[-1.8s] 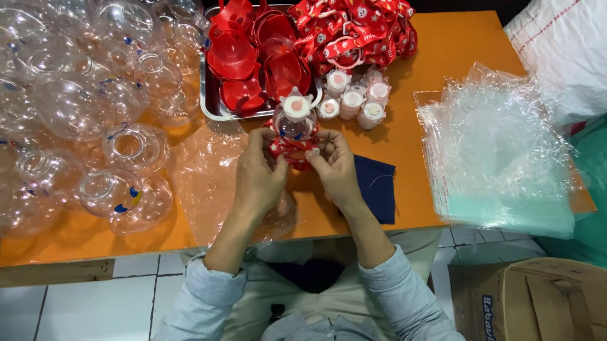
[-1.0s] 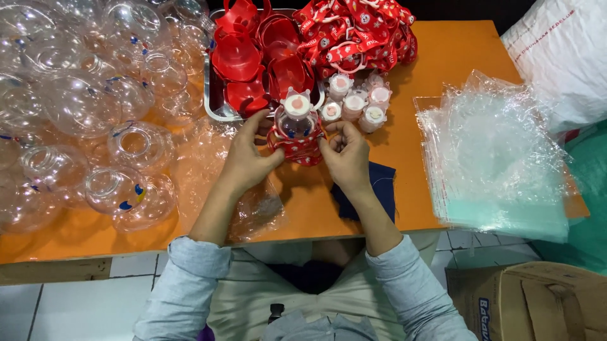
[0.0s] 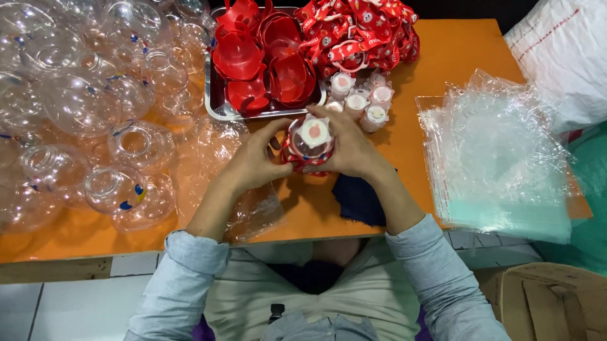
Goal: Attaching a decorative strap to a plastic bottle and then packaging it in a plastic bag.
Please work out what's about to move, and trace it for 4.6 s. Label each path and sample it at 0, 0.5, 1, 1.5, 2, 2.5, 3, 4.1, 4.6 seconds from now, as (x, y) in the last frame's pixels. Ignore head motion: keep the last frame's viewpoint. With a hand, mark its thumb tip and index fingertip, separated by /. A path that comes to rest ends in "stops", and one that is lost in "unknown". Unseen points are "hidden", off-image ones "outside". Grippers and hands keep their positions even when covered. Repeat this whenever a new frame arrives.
clear plastic bottle with white crown cap: (310, 145) (320, 150) (369, 156) (376, 175) (379, 190) (373, 188) (376, 182) (345, 214) (340, 215)
red patterned strap: (299, 160) (304, 164) (350, 163) (370, 177) (386, 190) (381, 188) (387, 182) (322, 217) (319, 209)
clear plastic bag: (226, 178) (226, 178) (226, 178) (267, 174) (270, 173) (266, 170) (265, 168) (265, 143) (277, 125)
left hand: (291, 166)/(293, 118) (297, 173)/(289, 121) (259, 249)/(228, 186) (295, 229)/(291, 225) (305, 223)/(293, 204) (313, 231)/(293, 209) (305, 219)/(294, 204) (302, 195)/(303, 184) (312, 194)/(318, 190)
right hand: (302, 178)/(310, 108) (312, 179)/(314, 132) (348, 172)/(361, 142) (369, 186)/(370, 169) (389, 204)/(381, 185) (384, 195)/(377, 186) (392, 179)/(378, 169) (323, 233)/(348, 190) (325, 237)/(340, 197)

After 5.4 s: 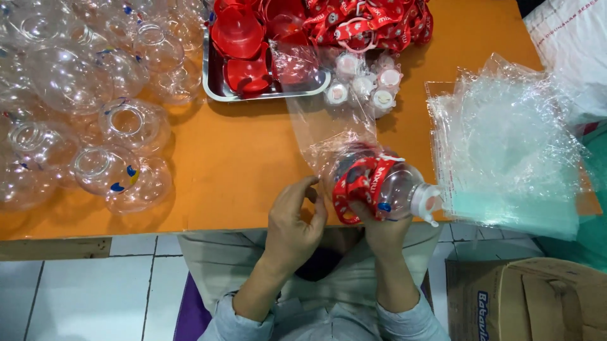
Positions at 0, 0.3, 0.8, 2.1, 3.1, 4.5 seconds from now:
clear plastic bottle with white crown cap: (379, 186) (375, 188) (367, 183) (365, 181) (359, 185) (359, 182)
red patterned strap: (358, 184) (354, 181) (348, 177) (347, 173) (342, 180) (343, 177)
clear plastic bag: (327, 114) (336, 118) (328, 123) (325, 127) (332, 119) (318, 116)
left hand: (318, 198)/(320, 180) (324, 199)/(325, 180) (315, 186)/(309, 168) (320, 192)/(313, 175) (314, 183)/(310, 159) (321, 199)/(320, 192)
right hand: (347, 194)/(382, 163) (338, 178)/(386, 157) (336, 190)/(364, 176) (346, 192)/(389, 162) (342, 189)/(379, 171) (357, 186)/(380, 168)

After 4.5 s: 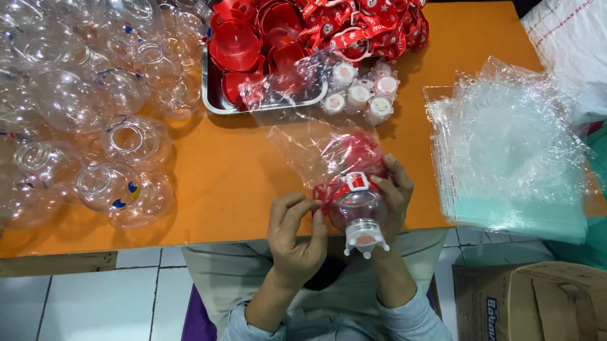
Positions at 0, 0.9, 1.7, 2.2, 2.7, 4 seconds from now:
clear plastic bottle with white crown cap: (356, 192) (341, 184) (362, 173) (341, 180) (335, 171) (329, 161)
red patterned strap: (340, 188) (329, 175) (354, 167) (324, 165) (322, 152) hidden
clear plastic bag: (313, 128) (295, 133) (333, 143) (318, 157) (317, 155) (327, 150)
left hand: (318, 210)/(317, 203) (316, 197)/(320, 204) (350, 219)/(342, 220) (324, 194)/(322, 206) (307, 168)/(302, 186) (307, 136)/(300, 148)
right hand: (354, 196)/(376, 178) (323, 205)/(368, 171) (355, 193)/(401, 171) (329, 215)/(361, 163) (327, 187)/(355, 165) (308, 160)/(346, 139)

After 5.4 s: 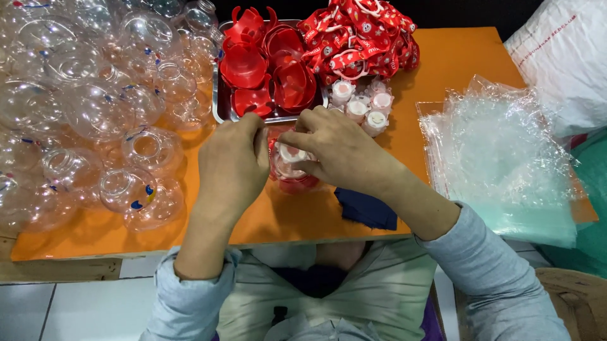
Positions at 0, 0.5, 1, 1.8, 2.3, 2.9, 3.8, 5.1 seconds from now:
clear plastic bottle with white crown cap: (294, 161) (297, 157) (299, 153) (312, 138) (312, 162) stops
red patterned strap: (277, 161) (277, 148) (283, 143) (304, 121) (289, 143) (287, 139) (285, 141) (288, 149)
clear plastic bag: (289, 152) (293, 153) (297, 149) (305, 130) (295, 145) (298, 146) (312, 148) (310, 149)
left hand: (262, 134)/(260, 134) (293, 134)/(266, 140) (285, 181)/(289, 199) (314, 166)/(298, 199) (296, 163)/(308, 181) (278, 163)/(270, 164) (314, 139)/(291, 146) (321, 153)/(296, 140)
right hand: (296, 164)/(286, 142) (293, 170)/(303, 135) (295, 170)/(306, 135) (301, 144)/(324, 121) (318, 168)/(307, 137) (336, 143)/(318, 108) (339, 128)/(349, 95) (326, 186)/(344, 133)

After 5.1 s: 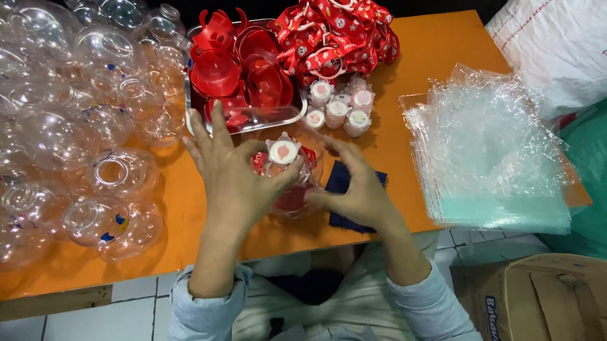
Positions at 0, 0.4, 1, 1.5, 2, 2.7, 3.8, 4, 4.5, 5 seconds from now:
red patterned strap: (263, 163) (268, 165) (268, 161) (269, 171) (270, 181) (266, 164) stops
left hand: (299, 163)/(272, 150) (301, 160)/(283, 149) (260, 161)/(246, 178) (251, 159)/(252, 175) (272, 143)/(252, 136) (235, 159)/(259, 118) (250, 150)/(221, 93) (257, 148)/(239, 99) (257, 133)/(255, 128) (241, 140)/(250, 141)
right hand: (307, 197)/(322, 139) (316, 136)/(312, 144) (274, 189)/(278, 161) (270, 200)/(269, 173) (293, 175)/(291, 162) (363, 142)/(357, 120) (332, 141)/(340, 69) (325, 141)/(330, 74) (322, 127)/(315, 108) (337, 127)/(326, 122)

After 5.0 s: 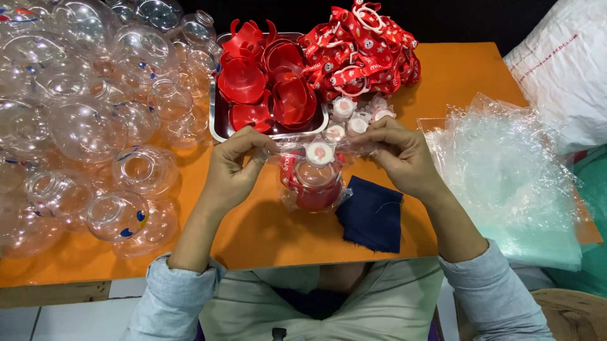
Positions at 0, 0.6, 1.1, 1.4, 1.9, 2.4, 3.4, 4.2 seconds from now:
clear plastic bottle with white crown cap: (317, 175) (317, 173) (316, 171) (314, 168) (305, 176) (293, 186) (299, 200) (312, 209)
red patterned strap: (289, 169) (292, 170) (293, 170) (293, 171) (288, 184) (310, 179) (279, 201) (299, 188)
clear plastic bag: (315, 169) (314, 168) (315, 169) (312, 166) (304, 176) (292, 191) (299, 199) (307, 205)
left hand: (268, 149)/(277, 151) (260, 155)/(266, 171) (290, 155)/(274, 171) (286, 159)/(288, 153) (330, 182)/(290, 159) (305, 194)/(294, 163) (310, 207)/(286, 178) (330, 226)/(292, 204)
right hand: (363, 145)/(354, 140) (369, 144)/(362, 156) (343, 155)/(347, 150) (333, 150)/(335, 143) (321, 180)/(325, 173) (352, 189)/(347, 183) (278, 225)/(302, 169) (297, 228)/(334, 181)

